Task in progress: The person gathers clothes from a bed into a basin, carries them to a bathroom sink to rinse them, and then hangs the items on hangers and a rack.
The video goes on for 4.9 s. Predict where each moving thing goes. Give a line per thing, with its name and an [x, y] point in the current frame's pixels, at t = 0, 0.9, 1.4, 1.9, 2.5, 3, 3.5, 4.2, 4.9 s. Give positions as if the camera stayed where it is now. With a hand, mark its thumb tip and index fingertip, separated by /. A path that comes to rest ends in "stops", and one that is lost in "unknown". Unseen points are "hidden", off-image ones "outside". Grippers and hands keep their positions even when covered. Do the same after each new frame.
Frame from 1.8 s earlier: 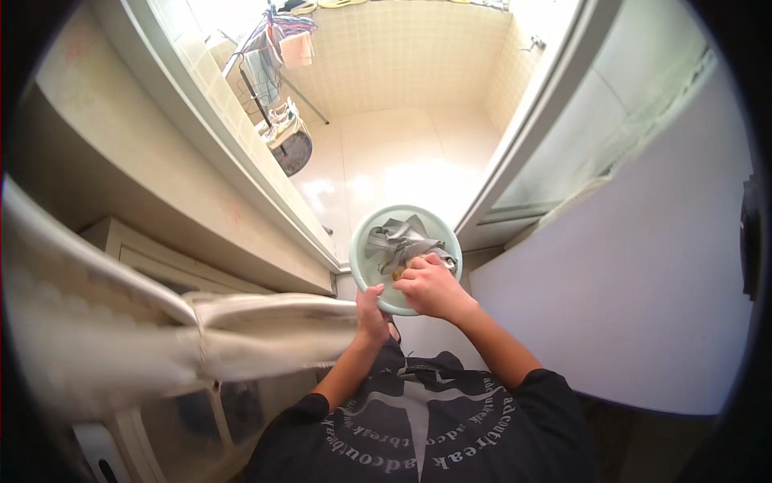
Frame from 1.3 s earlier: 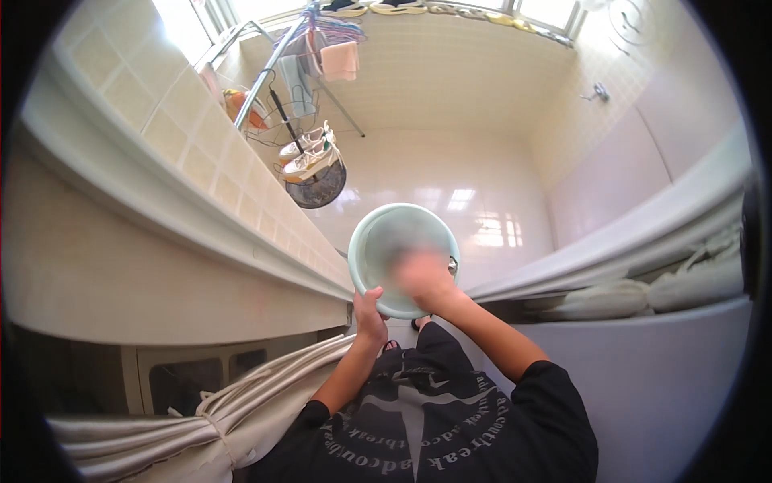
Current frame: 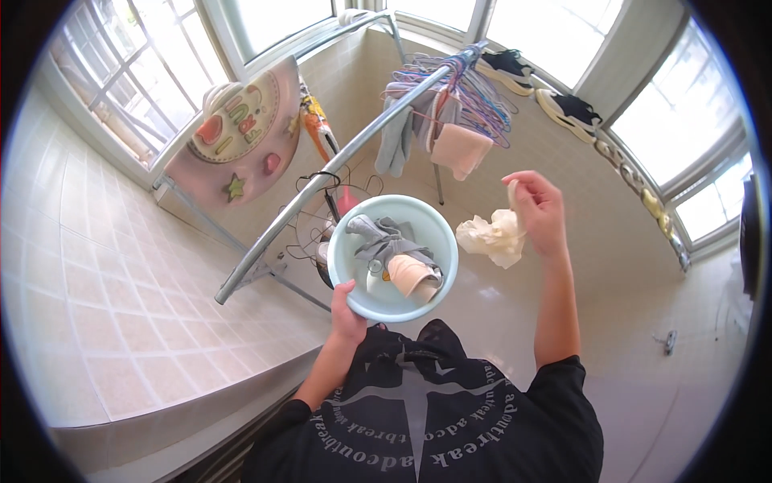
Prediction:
mint green plastic basin: [392, 258] [381, 222] [380, 232] [379, 237] [389, 219] [385, 208] [382, 209] [418, 190] [478, 157]
cream underwear: [492, 237] [449, 204] [446, 208] [444, 212] [455, 200] [449, 214] [448, 216] [483, 206] [533, 200]
grey and beige bra: [396, 255] [384, 219] [383, 227] [382, 231] [391, 215] [386, 206] [384, 207] [422, 186] [482, 155]
left hand: [350, 282]/[362, 269] [379, 262]/[382, 255] [377, 279]/[375, 267] [383, 280]/[373, 271] [365, 258]/[367, 248] [339, 242]/[341, 240] [353, 238]/[336, 238] [395, 222]/[373, 210] [452, 179]/[434, 165]
right hand: [525, 181]/[512, 181] [418, 178]/[403, 172] [419, 183]/[402, 177] [415, 187]/[399, 185] [428, 176]/[414, 171] [425, 179]/[413, 170] [423, 183]/[413, 177] [463, 177]/[449, 164] [532, 170]/[521, 160]

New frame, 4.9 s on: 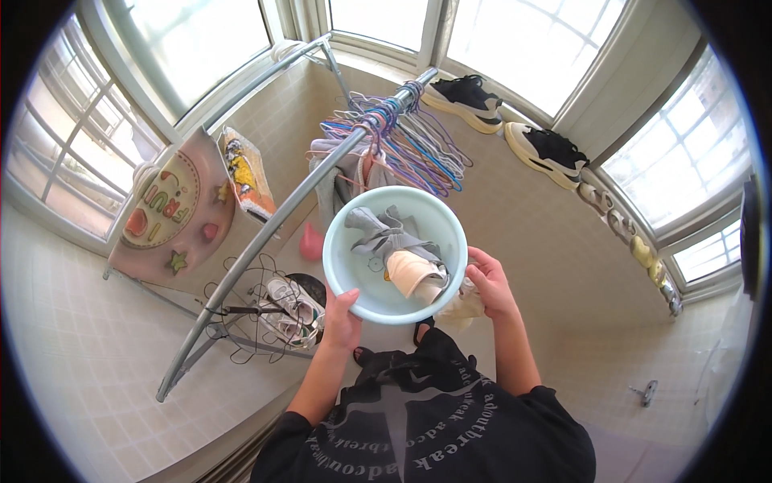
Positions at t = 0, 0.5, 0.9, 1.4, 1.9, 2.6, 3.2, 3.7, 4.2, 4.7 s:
mint green plastic basin: [394, 255] [439, 183] [360, 114] [251, 68] [233, 36] [224, 43] [203, 31] [187, 59] [190, 39] [179, 45]
cream underwear: [462, 305] [504, 231] [512, 186] [439, 58] [287, 72] [272, 105] [256, 105] [271, 111] [234, 119] [252, 118]
grey and beige bra: [399, 251] [443, 181] [363, 109] [248, 66] [219, 43] [205, 50] [183, 37] [179, 42] [175, 48] [164, 54]
left hand: [353, 293]/[345, 261] [406, 217]/[396, 200] [320, 150]/[318, 139] [199, 100]/[226, 88] [200, 71]/[236, 59] [191, 75]/[218, 65] [170, 62]/[193, 56] [162, 88]/[187, 78] [164, 72]/[188, 62] [150, 81]/[175, 70]
right hand: [465, 267]/[455, 249] [496, 200]/[484, 185] [516, 155]/[501, 145] [458, 33]/[447, 16] [274, 42]/[274, 50] [286, 90]/[284, 95] [307, 97]/[308, 99] [295, 87]/[286, 83] [262, 125]/[258, 121] [263, 126]/[257, 138]

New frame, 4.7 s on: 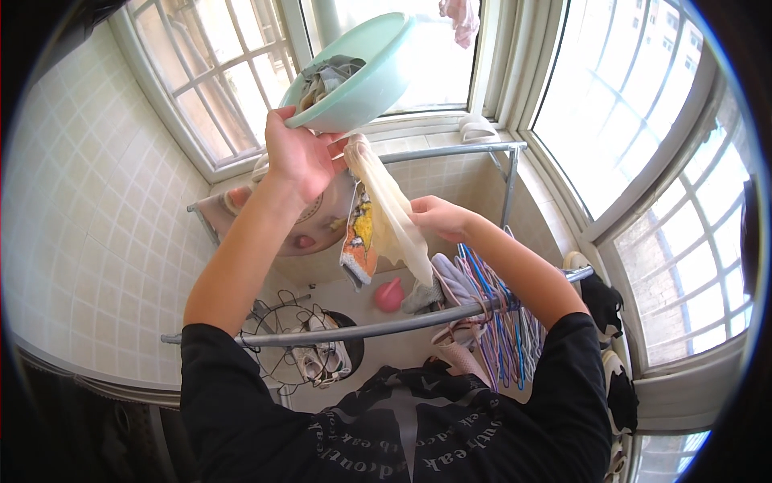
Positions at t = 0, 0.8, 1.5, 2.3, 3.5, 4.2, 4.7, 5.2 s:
mint green plastic basin: [350, 77] [309, 95] [413, 68] [363, 59] [342, 108] [421, 130] [462, 226] [496, 188]
cream underwear: [391, 211] [461, 215] [402, 195] [371, 180] [423, 169] [513, 148] [471, 119] [478, 67]
grey and beige bra: [328, 80] [291, 100] [392, 69] [334, 57] [327, 111] [399, 129] [456, 211] [489, 174]
left hand: [296, 108]/[336, 103] [265, 128]/[302, 124] [347, 91]/[395, 93] [303, 91]/[343, 83] [294, 128]/[326, 130] [346, 128]/[370, 129] [440, 154]/[444, 150] [478, 107]/[486, 80]
right hand: [400, 219]/[391, 218] [457, 150]/[458, 164] [433, 177]/[411, 126] [418, 215]/[405, 190] [498, 115]/[490, 111] [521, 59]/[513, 65] [469, 94]/[464, 96] [485, 54]/[478, 50]

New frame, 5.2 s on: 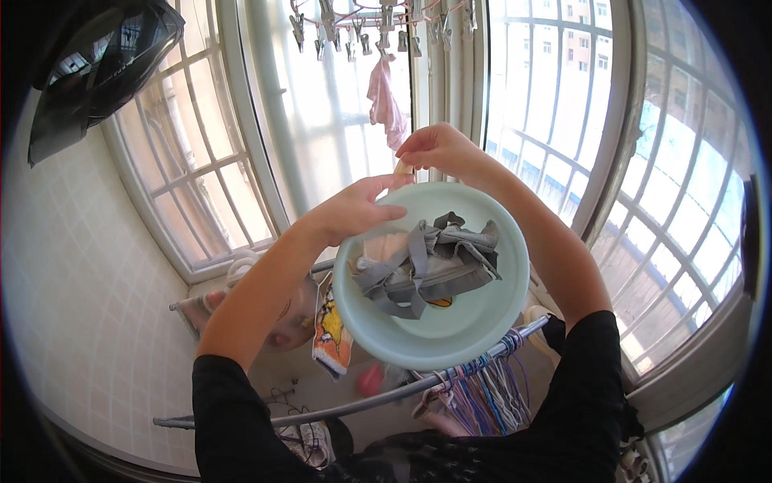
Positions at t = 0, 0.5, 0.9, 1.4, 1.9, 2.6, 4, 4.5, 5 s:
mint green plastic basin: [431, 275] [420, 232] [394, 204] [376, 177] [383, 168] [379, 198] [383, 138] [367, 211] [376, 274]
cream underwear: [402, 173] [384, 132] [360, 110] [342, 89] [358, 80] [374, 103] [362, 45] [369, 144] [369, 144]
grey and beige bra: [422, 264] [413, 222] [388, 196] [372, 173] [378, 166] [380, 208] [380, 147] [371, 220] [365, 285]
round pink clip hanger: [384, 17] [384, 17] [384, 17] outside outside [388, 11] outside [384, 27] hidden
left hand: [403, 210]/[411, 182] [389, 174]/[394, 149] [367, 150]/[372, 129] [350, 125]/[357, 108] [361, 118]/[372, 100] [363, 141]/[378, 126] [364, 83]/[373, 64] [340, 160]/[349, 149] [353, 238]/[362, 228]
right hand: [407, 159]/[402, 156] [422, 62]/[417, 55] [379, 39]/[383, 43] [361, 19]/[368, 31] [361, 26]/[366, 32] [377, 20]/[375, 27] [367, 22]/[368, 36] [429, 109]/[422, 106] [390, 273]/[367, 265]

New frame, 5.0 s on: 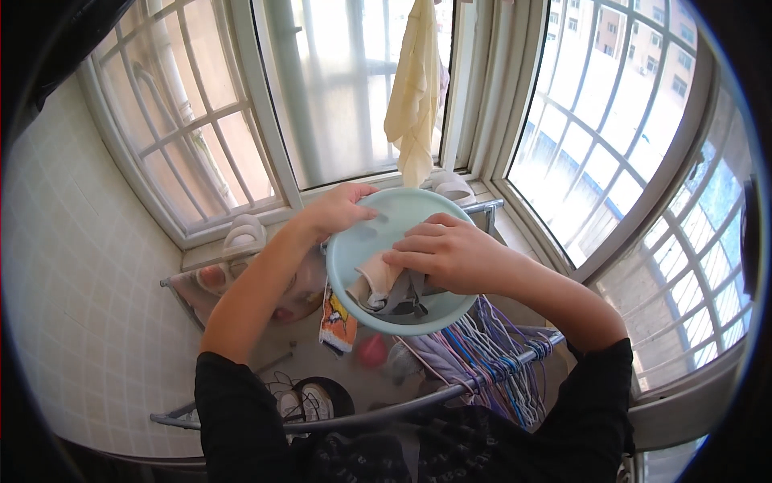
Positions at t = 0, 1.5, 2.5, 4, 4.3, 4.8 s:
mint green plastic basin: [402, 261] [367, 320] [288, 251] [412, 261] [465, 232] [357, 182]
grey and beige bra: [396, 284] [457, 230] [387, 243] [472, 163] [455, 78] [431, 294]
left hand: [378, 216]/[388, 202] [371, 248]/[375, 244] [321, 185]/[338, 182] [412, 165]/[420, 168] [450, 124]/[455, 135] [324, 110]/[345, 109]
right hand: [426, 270]/[400, 260] [453, 165]/[448, 189] [421, 225]/[410, 207] [464, 93]/[456, 94] [472, 60]/[446, 60] [423, 250]/[414, 239]

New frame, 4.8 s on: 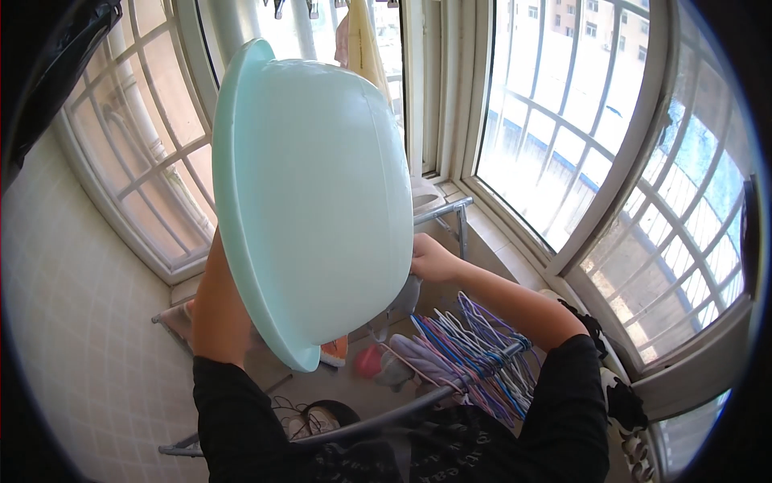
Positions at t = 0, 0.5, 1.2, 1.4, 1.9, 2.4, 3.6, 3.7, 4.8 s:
mint green plastic basin: [314, 203] [280, 259] [368, 285] [385, 263] [423, 197] [420, 172] [338, 109] [333, 101] [329, 84]
grey and beige bra: [402, 302] [395, 228] [460, 215] [478, 189] hidden hidden [412, 94] [416, 100] [422, 92]
round pink clip hanger: [332, 5] [332, 5] [332, 5] [332, 5] [332, 5] outside outside outside outside
left hand: [273, 139]/[294, 135] [258, 196]/[269, 195] [391, 222]/[397, 212] [415, 191]/[417, 185] [427, 105]/[429, 103] [421, 81]/[422, 79] [338, 17]/[351, 20] [334, 16]/[347, 19] [330, 3]/[345, 2]
right hand: [390, 259]/[382, 250] [425, 185]/[423, 197] [437, 162]/[436, 166] [451, 135]/[447, 134] [455, 81]/[442, 79] outside outside outside outside

